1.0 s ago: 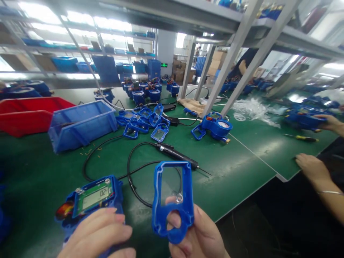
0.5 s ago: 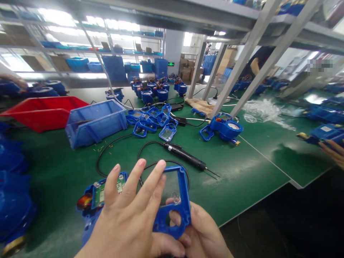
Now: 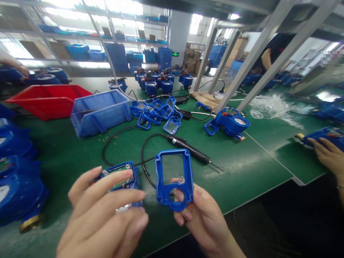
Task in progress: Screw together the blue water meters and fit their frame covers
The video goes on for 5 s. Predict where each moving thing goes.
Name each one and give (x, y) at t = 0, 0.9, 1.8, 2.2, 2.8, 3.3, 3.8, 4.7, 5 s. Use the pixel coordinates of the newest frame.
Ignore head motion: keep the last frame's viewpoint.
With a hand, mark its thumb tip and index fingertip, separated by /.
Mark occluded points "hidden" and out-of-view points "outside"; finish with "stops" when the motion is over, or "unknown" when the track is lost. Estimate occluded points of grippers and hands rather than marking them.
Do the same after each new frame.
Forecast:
blue frame cover with clear window: (174, 179) (157, 181) (140, 187) (131, 200) (116, 177) (106, 176) (103, 173) (106, 167) (105, 175)
blue water meter with brass fittings: (119, 188) (119, 188) (119, 188) (119, 188) (119, 188) (107, 203) (106, 202) (95, 200) (93, 201)
left hand: (143, 204)/(150, 211) (169, 206)/(150, 161) (156, 233)/(137, 167) outside/(147, 242) (51, 178)/(67, 174) (87, 164)/(105, 170) (79, 166)/(108, 168) unknown
right hand: (191, 189)/(175, 182) (172, 193)/(156, 186) (158, 193)/(144, 192) (149, 219)/(135, 223) (116, 200)/(121, 155) (115, 185)/(103, 159) (111, 185)/(103, 156) (109, 182)/(105, 151) (113, 186)/(101, 160)

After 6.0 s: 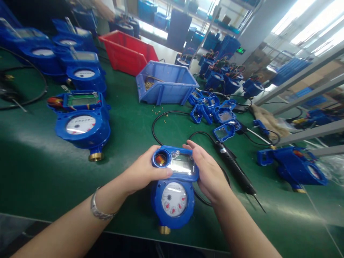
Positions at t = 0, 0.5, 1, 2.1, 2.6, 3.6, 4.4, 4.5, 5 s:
blue water meter with brass fittings: (174, 188) (174, 189) (175, 188) (174, 189) (175, 193) (172, 176) (171, 171) (171, 170) (161, 160)
left hand: (175, 171)/(168, 153) (175, 171)/(168, 153) (164, 147)/(168, 152) (172, 169)/(161, 151) (172, 169)/(167, 154) (152, 168)/(153, 159) (170, 169)/(169, 165) (168, 168)/(167, 164) (162, 160)/(168, 158)
right hand: (190, 146)/(184, 141) (182, 144)/(177, 154) (181, 145)/(176, 154) (178, 145)/(175, 154) (181, 142)/(176, 157) (183, 193)/(185, 182) (177, 180)/(174, 180) (177, 177)/(173, 176) (173, 162)/(157, 156)

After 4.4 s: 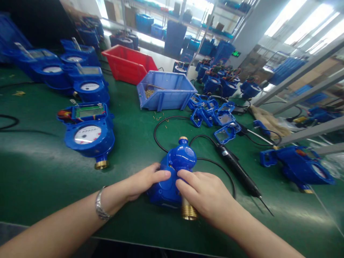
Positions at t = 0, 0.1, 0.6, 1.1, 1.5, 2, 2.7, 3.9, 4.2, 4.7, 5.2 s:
blue water meter with brass fittings: (175, 176) (175, 175) (166, 166) (166, 163) (165, 163) (165, 161) (166, 159) stops
left hand: (174, 174)/(172, 170) (172, 173)/(171, 169) (165, 165)/(171, 164) (161, 160)/(168, 160) (160, 159)/(167, 160) (160, 159)/(167, 162) (160, 157)/(165, 160) stops
right hand: (181, 185)/(178, 184) (181, 182)/(177, 181) (176, 167)/(161, 162) (165, 122)/(167, 119) (164, 121)/(165, 118) (179, 123)/(179, 123) (185, 153)/(185, 151) (189, 154)/(190, 148) (196, 157)/(198, 158) (187, 171)/(188, 178) (190, 141)/(187, 140)

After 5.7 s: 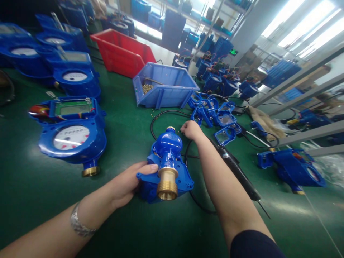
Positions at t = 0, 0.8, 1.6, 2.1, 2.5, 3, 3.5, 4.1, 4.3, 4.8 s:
blue water meter with brass fittings: (168, 166) (165, 167) (162, 167) (159, 166) (157, 161) (159, 159) (162, 166) (170, 172) stops
black corded electric screwdriver: (240, 174) (240, 174) (240, 174) (240, 174) (240, 174) (240, 174) (233, 165) (317, 176) (301, 158) (269, 113)
left hand: (161, 165)/(165, 169) (160, 165)/(164, 170) (161, 166)/(167, 171) (161, 166)/(166, 170) (159, 166)/(163, 162) (159, 167)/(159, 159) (162, 170)/(165, 165) (165, 172)/(170, 171) (165, 173)/(172, 173) (165, 172)/(170, 169)
right hand: (178, 130)/(181, 129) (178, 135)/(180, 132) (167, 197)/(163, 202) (166, 195)/(163, 204) (165, 192)/(163, 193) (167, 193)/(165, 194) (231, 166)/(235, 155) outside (310, 148)/(335, 132) (227, 131)/(235, 111)

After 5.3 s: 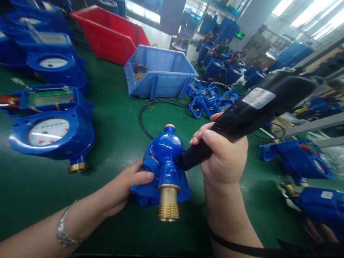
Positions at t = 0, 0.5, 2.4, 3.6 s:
black corded electric screwdriver: (247, 117) (249, 127) (305, 227) (295, 176)
right hand: (201, 131)/(213, 119) (206, 135)/(217, 123) (231, 249)/(231, 202) (238, 177)/(252, 155)

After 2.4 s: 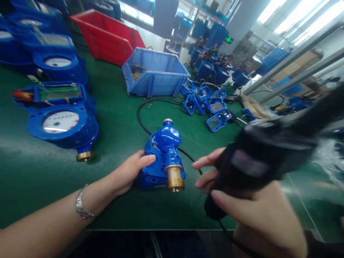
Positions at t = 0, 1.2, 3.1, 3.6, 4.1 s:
blue water meter with brass fittings: (163, 158) (164, 156) (166, 157) (170, 156) (173, 150)
black corded electric screwdriver: (253, 161) (252, 136) hidden (249, 151) (238, 130)
left hand: (159, 154)/(159, 155) (161, 157)/(163, 152) (161, 155)/(163, 154) (167, 155)/(169, 154) (172, 153)/(170, 153)
right hand: (214, 190)/(214, 161) (219, 147)/(229, 130) unknown

